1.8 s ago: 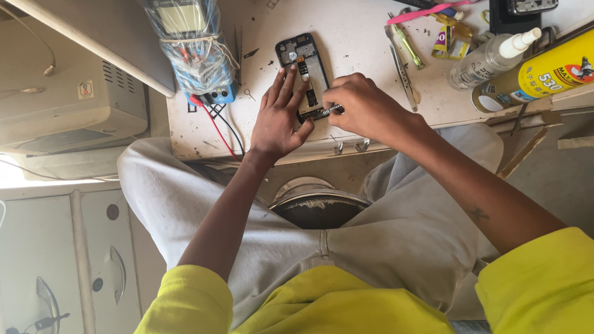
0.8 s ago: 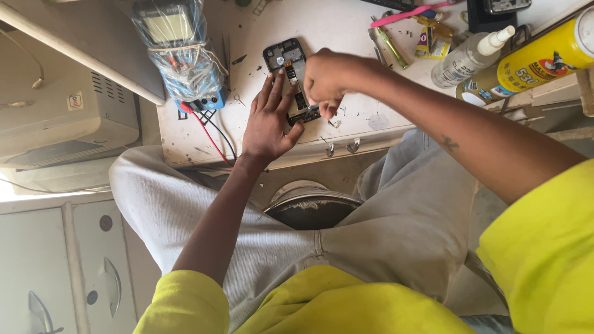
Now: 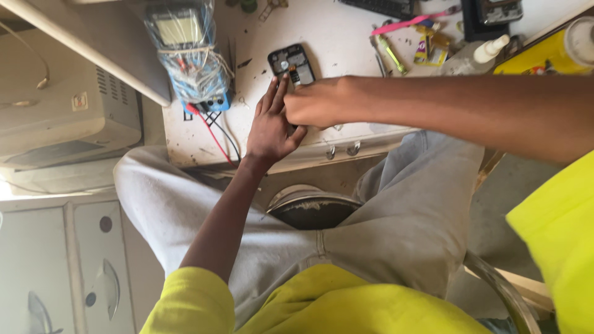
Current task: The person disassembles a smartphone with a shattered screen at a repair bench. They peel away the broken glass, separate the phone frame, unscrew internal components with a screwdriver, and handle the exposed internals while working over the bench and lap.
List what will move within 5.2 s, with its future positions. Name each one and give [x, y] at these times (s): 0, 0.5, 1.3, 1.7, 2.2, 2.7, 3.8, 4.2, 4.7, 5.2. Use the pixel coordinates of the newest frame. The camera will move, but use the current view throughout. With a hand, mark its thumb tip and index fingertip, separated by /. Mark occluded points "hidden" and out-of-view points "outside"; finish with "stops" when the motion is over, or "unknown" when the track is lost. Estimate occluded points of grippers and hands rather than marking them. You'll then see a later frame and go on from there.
left hand: [303, 128]/[292, 99] [305, 128]/[298, 92] [308, 130]/[294, 92] [297, 131]/[304, 107] [308, 126]/[310, 117] [312, 126]/[306, 107] [310, 120]/[312, 114] [305, 118]/[304, 112] [307, 123]/[296, 122] [299, 120]/[299, 110]
right hand: [311, 120]/[309, 118] [313, 119]/[315, 114] [303, 131]/[307, 120] [296, 125]/[303, 121] [309, 117]/[319, 120] [314, 126]/[310, 118] [307, 120]/[310, 114] [308, 115]/[308, 111] [299, 123]/[297, 118] [297, 110]/[290, 96]

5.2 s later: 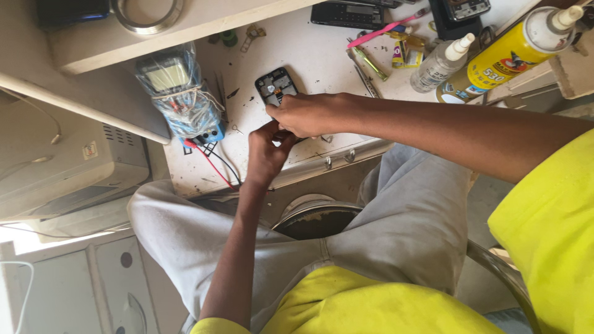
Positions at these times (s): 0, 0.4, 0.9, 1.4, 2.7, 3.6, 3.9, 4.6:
left hand: [294, 136]/[292, 127] [297, 136]/[295, 123] [306, 129]/[294, 124] [294, 136]/[295, 134] [302, 135]/[294, 124] [295, 135]/[292, 125] [291, 146]/[292, 136] [289, 133]/[285, 132]
right hand: [290, 128]/[282, 115] [290, 129]/[284, 121] [296, 122]/[284, 114] [283, 128]/[284, 113] [303, 129]/[296, 122] [296, 129]/[285, 118] [298, 129]/[290, 115] [296, 129]/[292, 117]

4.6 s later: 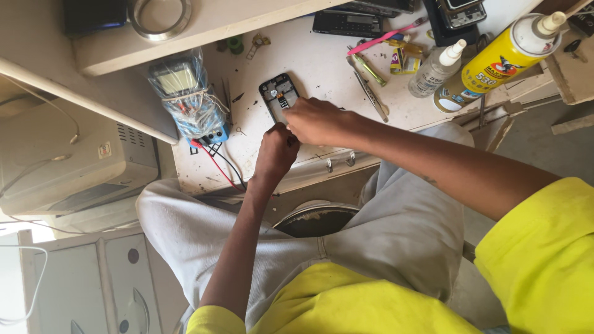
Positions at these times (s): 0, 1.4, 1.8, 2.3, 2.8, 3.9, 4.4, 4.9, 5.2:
silver precision screwdriver: hidden [385, 138] [379, 140] [352, 128] [316, 130] hidden hidden hidden hidden
left hand: [293, 138]/[289, 137] [319, 100]/[316, 100] [292, 102]/[294, 97] [284, 153]/[283, 145] [289, 140]/[286, 139] [288, 141]/[285, 142] [287, 144]/[280, 130] [283, 139]/[283, 135] [285, 137]/[278, 128]
right hand: [299, 133]/[296, 122] [385, 141]/[383, 136] [380, 143]/[382, 133] [347, 131]/[346, 125] [306, 141]/[306, 133] [294, 138]/[296, 130] [289, 131]/[286, 133] [280, 133]/[275, 125] [283, 139]/[270, 131]

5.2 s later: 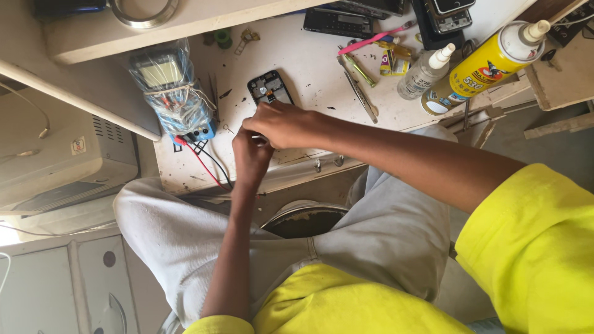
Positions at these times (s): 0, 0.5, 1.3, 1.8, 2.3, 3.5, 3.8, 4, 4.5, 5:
left hand: [273, 135]/[266, 126] [275, 137]/[270, 132] [274, 140]/[271, 132] [275, 142]/[271, 136] [277, 145]/[273, 136] stops
right hand: [271, 137]/[257, 130] [272, 128]/[269, 125] [275, 135]/[271, 131] [265, 136]/[265, 129] [278, 135]/[272, 133] [277, 131]/[286, 133] [273, 124]/[285, 126] stops

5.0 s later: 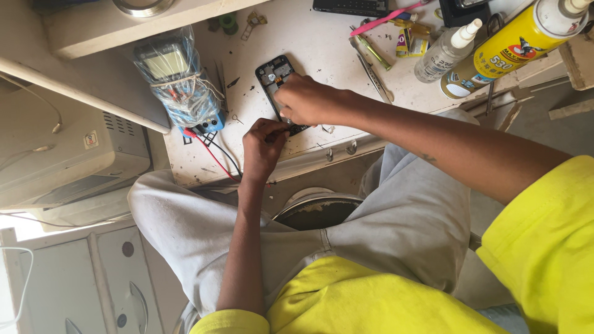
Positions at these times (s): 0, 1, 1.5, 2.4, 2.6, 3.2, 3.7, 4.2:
right hand: [283, 113]/[294, 111] [294, 121]/[296, 117] [287, 122]/[285, 115] [280, 127]/[275, 122] [282, 120]/[280, 117] [283, 118]/[282, 117] [281, 116]/[287, 117] [285, 122]/[291, 121]

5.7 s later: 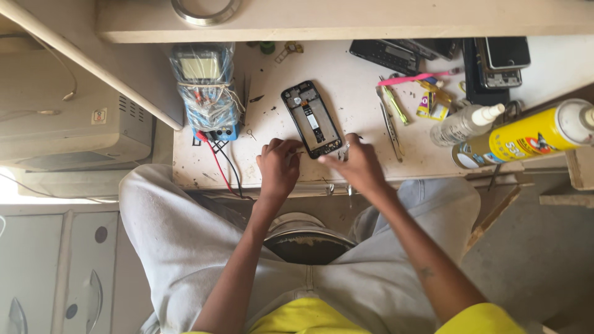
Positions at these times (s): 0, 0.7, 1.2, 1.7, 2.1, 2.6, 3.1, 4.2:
opened black smartphone frame: [312, 119] [310, 122] [294, 118] [281, 119] [281, 119] [281, 119] [281, 119] [291, 127]
silver precision screwdriver: [350, 176] [372, 189] [369, 179] [354, 208] [364, 184] [375, 155] [345, 160] [315, 152]
left hand: [297, 156]/[301, 145] [304, 165]/[301, 141] [277, 156]/[282, 145] [273, 162]/[270, 147] [276, 163]/[272, 147] [278, 164]/[272, 147] [292, 166]/[280, 147] [308, 158]/[285, 155]
right hand: [322, 159]/[347, 144] [373, 167]/[373, 165] [376, 160]/[374, 159] [340, 162]/[334, 137] [350, 161]/[344, 133] [379, 139]/[382, 132] [350, 152]/[354, 157] [315, 151]/[329, 156]

